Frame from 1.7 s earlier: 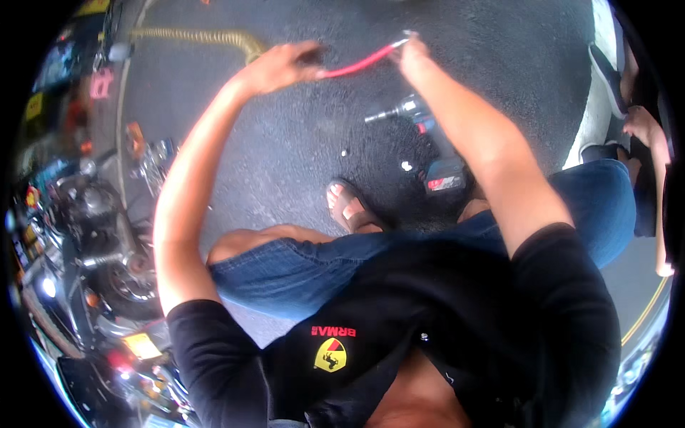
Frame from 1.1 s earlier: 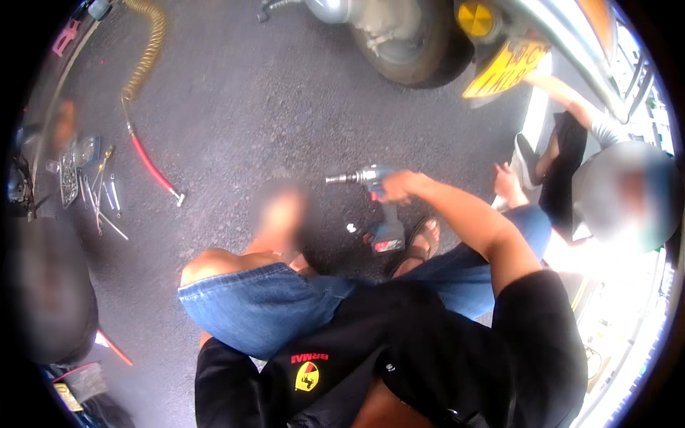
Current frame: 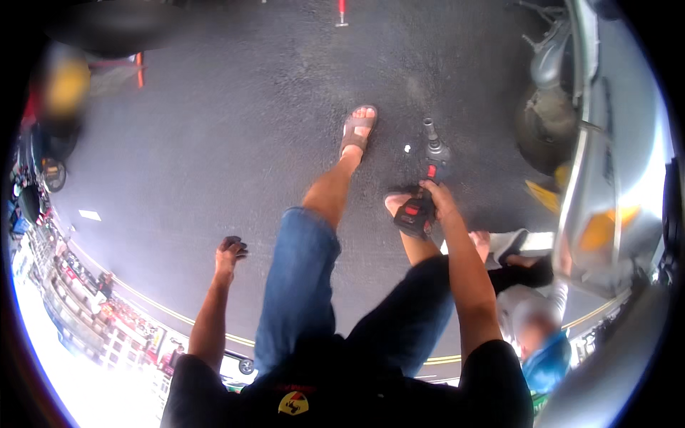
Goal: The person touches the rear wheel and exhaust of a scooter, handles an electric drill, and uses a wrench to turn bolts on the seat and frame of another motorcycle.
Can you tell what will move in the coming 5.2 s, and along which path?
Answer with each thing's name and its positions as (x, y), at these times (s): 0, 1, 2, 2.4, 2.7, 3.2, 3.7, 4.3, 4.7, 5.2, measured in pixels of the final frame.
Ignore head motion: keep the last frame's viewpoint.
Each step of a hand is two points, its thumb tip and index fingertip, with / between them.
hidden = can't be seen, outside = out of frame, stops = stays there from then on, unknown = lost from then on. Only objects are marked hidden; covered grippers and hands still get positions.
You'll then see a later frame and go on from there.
blue cordless impact wrench: (428, 182) outside (67, 300) (68, 288) (65, 275) (64, 266) (60, 257) (55, 252) (52, 244) (47, 234)
left hand: (238, 243)/(239, 238) (257, 329)/(262, 325) (206, 321)/(208, 319) (149, 303)/(154, 302) (119, 296)/(121, 293) (135, 288)/(135, 288) (89, 278)/(90, 277) (96, 267)/(96, 269) (71, 258)/(72, 259) (83, 248)/(83, 250)
right hand: (422, 181)/(421, 181) (172, 365)/(164, 354) (71, 274)/(69, 267) (73, 267)/(70, 262) (71, 258)/(69, 253) (68, 252)/(67, 248) (64, 245)/(63, 243) (59, 242)/(58, 239) (56, 236)/(55, 233) (50, 227)/(50, 225)

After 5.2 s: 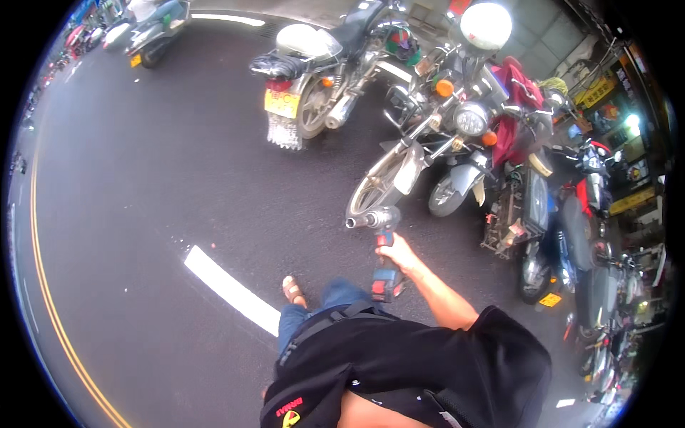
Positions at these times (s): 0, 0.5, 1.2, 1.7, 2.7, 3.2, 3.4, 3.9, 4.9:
blue cordless impact wrench: (384, 246) (364, 168) (308, 80) (239, 30) (246, 6) outside outside outside outside
left hand: (265, 377)/(269, 382) (223, 144)/(223, 148) (233, 80)/(234, 82) (226, 25)/(229, 19) outside/(236, 3) outside outside outside outside
right hand: (379, 250)/(382, 242) (360, 169)/(363, 165) (302, 81)/(308, 80) (237, 40)/(244, 39) (240, 8)/(250, 13) outside outside outside outside

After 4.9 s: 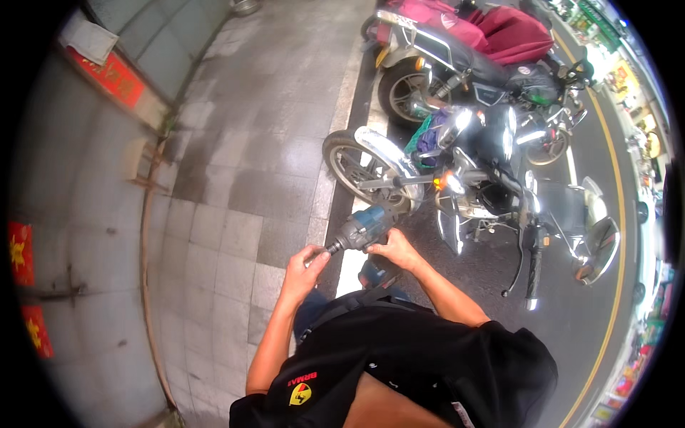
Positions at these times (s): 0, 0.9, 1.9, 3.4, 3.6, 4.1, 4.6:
blue cordless impact wrench: (371, 239) (347, 63) (422, 49) (456, 45) (455, 47) (456, 51) (456, 56)
left hand: (327, 255)/(325, 252) (316, 45)/(315, 51) (378, 7)/(375, 13) (391, 25)/(381, 30) (397, 24)/(386, 28) stops
right hand: (368, 249)/(368, 239) (341, 70)/(349, 83) (432, 45)/(422, 52) (460, 40)/(453, 46) (458, 39)/(452, 48) (460, 45)/(455, 55) (461, 50)/(456, 58)

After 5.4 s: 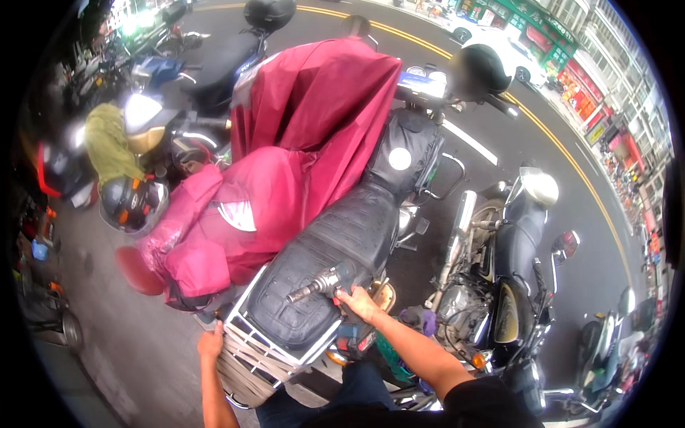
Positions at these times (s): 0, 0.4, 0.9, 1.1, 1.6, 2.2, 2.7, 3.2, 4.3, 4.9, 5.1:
blue cordless impact wrench: (339, 300) (343, 301) (345, 298) (350, 301) (364, 304) (377, 249) (390, 235) (395, 235) (396, 230) (400, 235) (388, 237)
black motorcycle with strapped rear rack: (353, 225) (354, 228) (352, 233) (348, 233) (355, 243) (351, 241) stops
left hand: (217, 321)/(215, 336) (220, 324)/(217, 336) (221, 325)/(219, 343) (223, 325)/(221, 341) (235, 333)/(233, 342) (230, 332)/(227, 338) (231, 333)/(226, 339) (232, 343)/(229, 338) (316, 247)/(319, 243) (314, 246)/(317, 244) (309, 247)/(309, 247)
right hand: (335, 290)/(342, 295) (341, 294)/(344, 300) (345, 297)/(350, 298) (351, 298)/(354, 299) (368, 288)/(364, 297) (376, 226)/(376, 242) (383, 213)/(389, 229) (389, 211)/(392, 228) (391, 204)/(394, 232) (396, 211)/(395, 230) (383, 214)/(386, 231)

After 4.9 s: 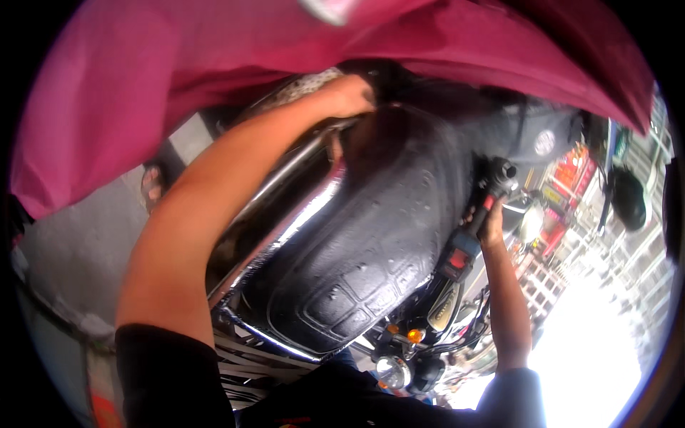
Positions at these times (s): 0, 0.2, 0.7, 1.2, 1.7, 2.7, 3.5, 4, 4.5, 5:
blue cordless impact wrench: (482, 214) (479, 209) (489, 210) (486, 212) (490, 237) (372, 388) (186, 152) outside hidden hidden
black motorcycle with strapped rear rack: (423, 182) (423, 182) (423, 182) (423, 182) (423, 182) (423, 182) (423, 182) (423, 182) (423, 182) (432, 160)
left hand: (372, 109)/(372, 104) (357, 100)/(353, 95) (337, 179)/(365, 141) (119, 393)/(110, 359) outside/(171, 414) (103, 350)/(103, 339) unknown
right hand: (505, 194)/(478, 196) (499, 186)/(473, 191) (492, 179)/(463, 188) (489, 179)/(455, 180) (502, 214)/(472, 195) (370, 350)/(348, 339) (286, 14)/(242, 37) outside (316, 107)/(323, 115) (263, 337)/(241, 316)

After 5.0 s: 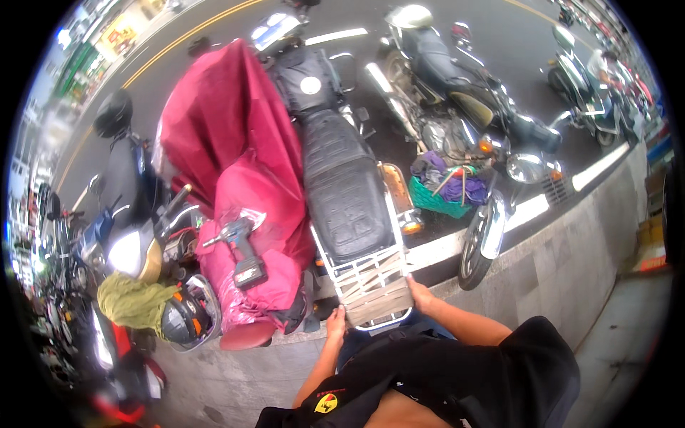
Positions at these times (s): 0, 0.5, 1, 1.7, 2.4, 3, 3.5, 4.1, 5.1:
black motorcycle with strapped rear rack: (337, 160) (335, 160) (327, 148) (320, 138) (326, 120) (327, 133) (339, 134) (333, 137) (337, 163)
left hand: (342, 305)/(348, 309) (336, 302)/(343, 310) (325, 308)/(325, 316) (326, 310)/(329, 324) (324, 322)/(331, 339) (330, 326)/(335, 341) (336, 321)/(339, 337) (327, 303)/(328, 320) (311, 303)/(311, 320)
right hand: (410, 275)/(406, 283) (401, 269)/(398, 281) (395, 263)/(398, 279) (346, 5)/outside outside (344, 1)/outside (366, 26)/(375, 24) (361, 22)/(367, 15) unknown

